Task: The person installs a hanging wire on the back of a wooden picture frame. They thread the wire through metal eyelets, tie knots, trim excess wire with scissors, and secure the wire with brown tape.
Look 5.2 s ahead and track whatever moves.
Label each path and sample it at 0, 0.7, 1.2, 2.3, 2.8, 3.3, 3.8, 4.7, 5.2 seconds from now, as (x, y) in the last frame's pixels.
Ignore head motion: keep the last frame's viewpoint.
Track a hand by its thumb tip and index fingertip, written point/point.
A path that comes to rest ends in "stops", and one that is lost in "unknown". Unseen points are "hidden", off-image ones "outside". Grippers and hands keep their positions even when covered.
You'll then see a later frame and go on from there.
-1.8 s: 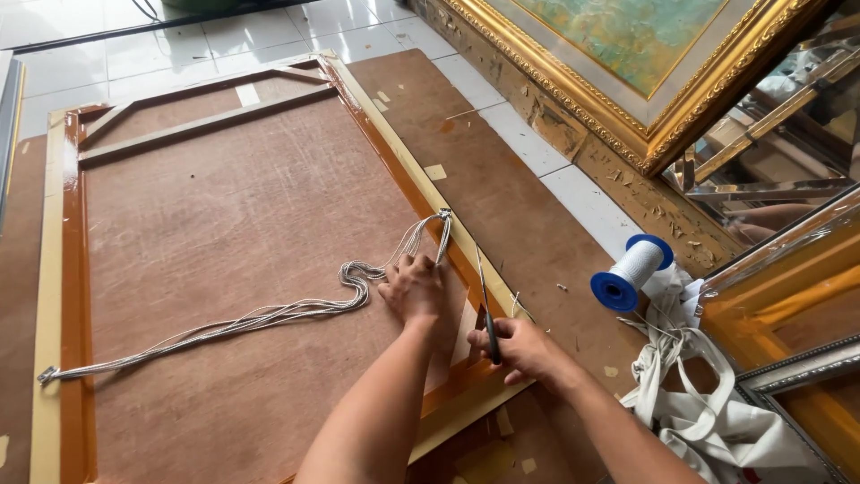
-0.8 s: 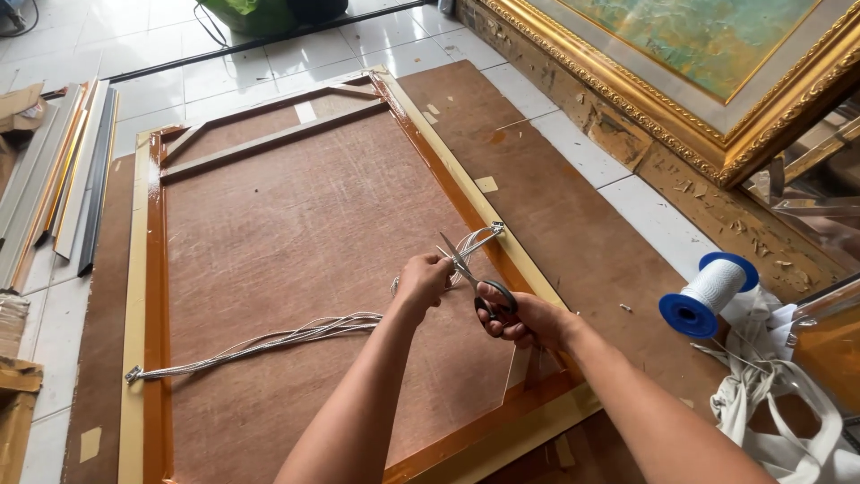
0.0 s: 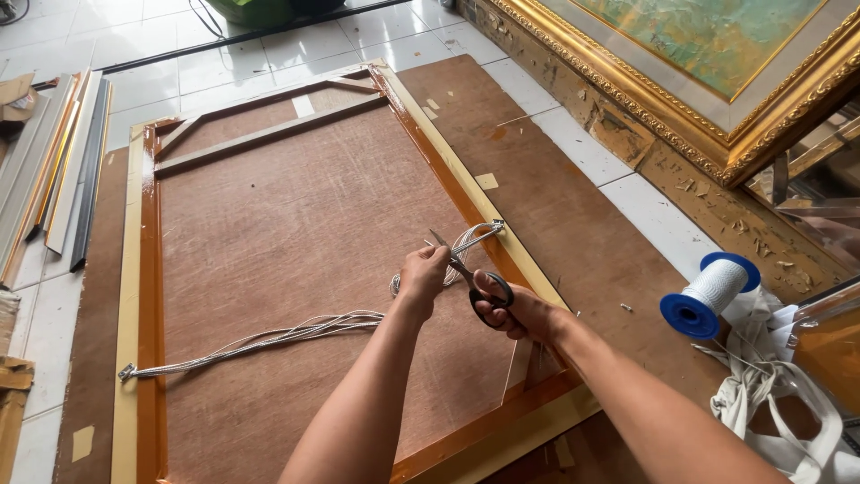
black-handled scissors: (473, 282) (470, 280) (465, 279) (657, 347) (642, 366) (583, 459) stops
white multi-strand hanging wire: (329, 324) (330, 324) (331, 326) (359, 321) stops
roll of brown tape: hidden hidden hidden hidden outside outside (266, 396) (246, 382) (241, 351)
left hand: (445, 256)/(452, 263) (445, 255)/(447, 264) (445, 253)/(448, 261) (586, 434)/(561, 442) (583, 428)/(581, 419) outside (264, 349)/(264, 334) (265, 402)/(269, 344) (267, 390)/(267, 333)
right hand: (477, 266)/(485, 308) (473, 262)/(481, 304) (467, 262)/(475, 306) (634, 372)/(689, 398) (639, 396)/(658, 374) outside/(396, 477) (234, 413)/(246, 339) (280, 372)/(268, 352) (289, 366)/(280, 323)

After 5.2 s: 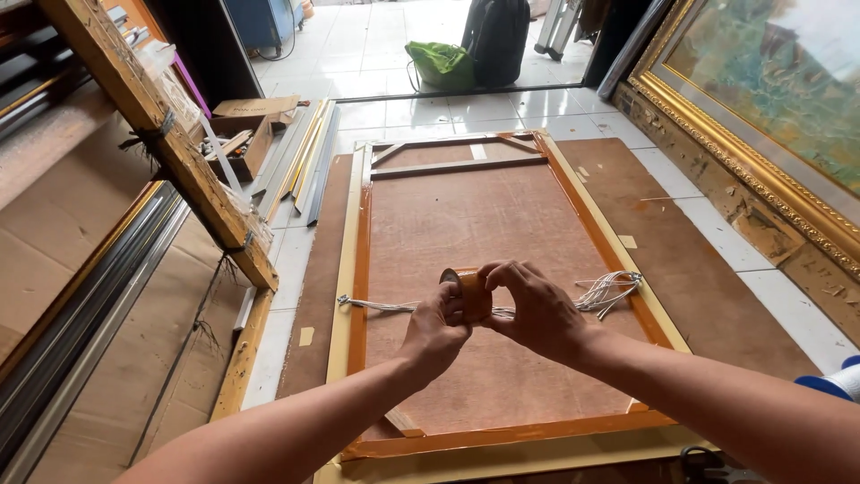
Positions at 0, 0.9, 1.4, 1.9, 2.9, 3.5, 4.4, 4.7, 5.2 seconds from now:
black-handled scissors: (715, 468) (715, 468) (715, 468) (715, 468) (715, 468) (695, 465) (657, 394) (577, 365) (524, 356)
roll of brown tape: (468, 296) (474, 309) (477, 313) (481, 323) (504, 366) (587, 440) (519, 389) (468, 386) (451, 389)
left hand: (467, 332)/(478, 292) (488, 333)/(488, 305) (478, 345)/(487, 313) (483, 347)/(483, 324) (526, 352)/(519, 305) (611, 431)/(613, 389) (529, 363)/(533, 329) (477, 361)/(486, 324) (470, 358)/(477, 319)
right hand: (482, 322)/(490, 288) (494, 329)/(506, 311) (499, 306)/(495, 273) (502, 312)/(501, 287) (530, 313)/(532, 309) (681, 476)/(695, 473) (631, 408)/(641, 369) (586, 390)/(563, 356) (530, 381)/(513, 357)

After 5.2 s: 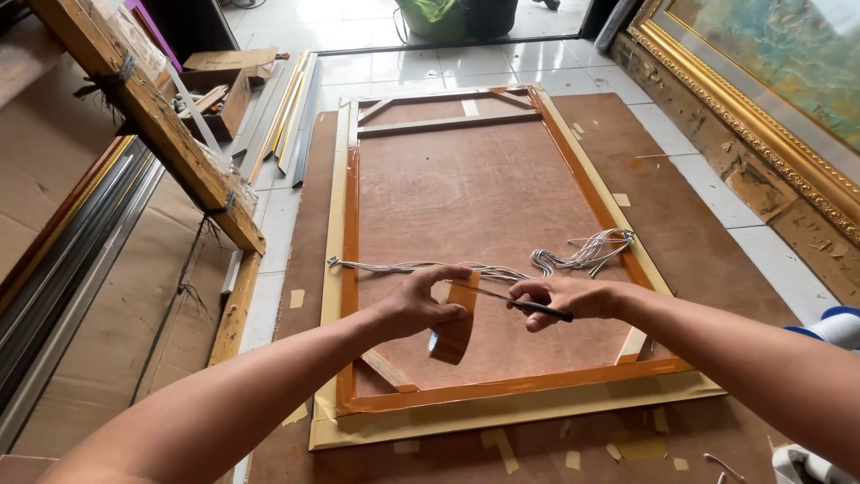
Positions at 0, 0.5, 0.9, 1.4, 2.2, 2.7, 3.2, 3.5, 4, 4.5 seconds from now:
black-handled scissors: (521, 304) (524, 301) (543, 316) (741, 358) (728, 374) (768, 421) hidden hidden hidden hidden
white multi-strand hanging wire: (490, 272) (490, 272) (490, 272) (490, 272) (450, 266) (490, 268) (489, 280) (492, 286) (483, 284) (472, 288)
roll of brown tape: (450, 337) (455, 339) (451, 340) (529, 445) (529, 445) hidden hidden hidden hidden hidden
small piece of brown tape: hidden hidden (471, 279) (615, 376) (623, 218) (653, 231) (655, 264) (671, 251) (610, 225) (601, 248)
left hand: (467, 310)/(474, 272) (473, 314)/(480, 278) (471, 317)/(475, 271) (595, 409)/(620, 339) (630, 242)/(600, 195) (645, 256)/(615, 217) (612, 269)/(601, 229) (630, 263)/(614, 246) (617, 263)/(600, 268) (579, 267)/(571, 267)
right hand: (525, 329)/(509, 308) (527, 327)/(513, 307) (553, 346)/(532, 318) (703, 346)/(760, 356) (719, 401)/(732, 393) (713, 315)/(713, 320) (658, 244)/(663, 250) (685, 244)/(681, 250) (618, 222)/(613, 218) (603, 242)/(600, 244)

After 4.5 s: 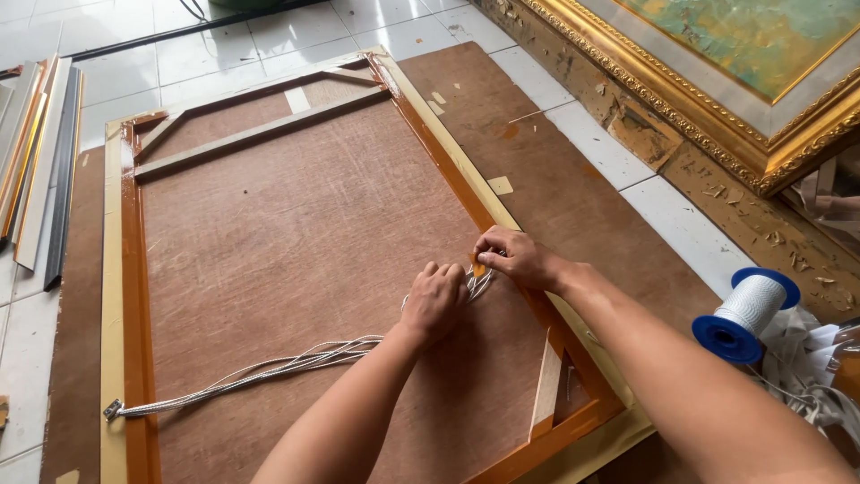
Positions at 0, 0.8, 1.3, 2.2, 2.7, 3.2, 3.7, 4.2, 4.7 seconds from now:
small piece of brown tape: (478, 265) (464, 257) (473, 268) (476, 240) (473, 257) (474, 263) (465, 258) (468, 262) (471, 265)
left hand: (464, 285)/(456, 286) (454, 265)/(455, 282) (454, 267)/(454, 284) (462, 281)/(458, 278) (456, 269)/(461, 278) (459, 254)/(464, 272) (464, 267)/(469, 280) stops
right hand: (478, 257)/(476, 259) (463, 272)/(458, 254) (463, 273)/(452, 237) (476, 248)/(468, 223) (474, 261)/(465, 235) (476, 269)/(463, 245) (471, 259)/(463, 240) (482, 279)/(468, 270) (475, 268)/(476, 259)

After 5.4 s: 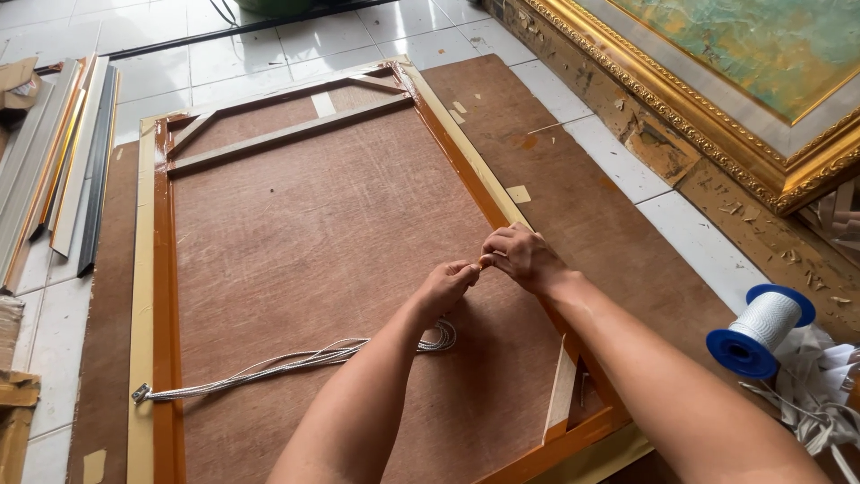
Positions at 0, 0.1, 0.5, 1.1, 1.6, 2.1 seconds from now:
white multi-strand hanging wire: (347, 350) (346, 352) (348, 350) (356, 342) (398, 448) (408, 470)
left hand: (479, 269)/(474, 284) (482, 273)/(476, 287) (477, 267)/(473, 282) (429, 366)/(404, 380) outside/(399, 448) outside/(407, 459)
right hand: (480, 257)/(486, 257) (480, 258)/(487, 263) (494, 265)/(482, 264) (488, 305)/(482, 292) outside/(409, 434) outside/(437, 462)

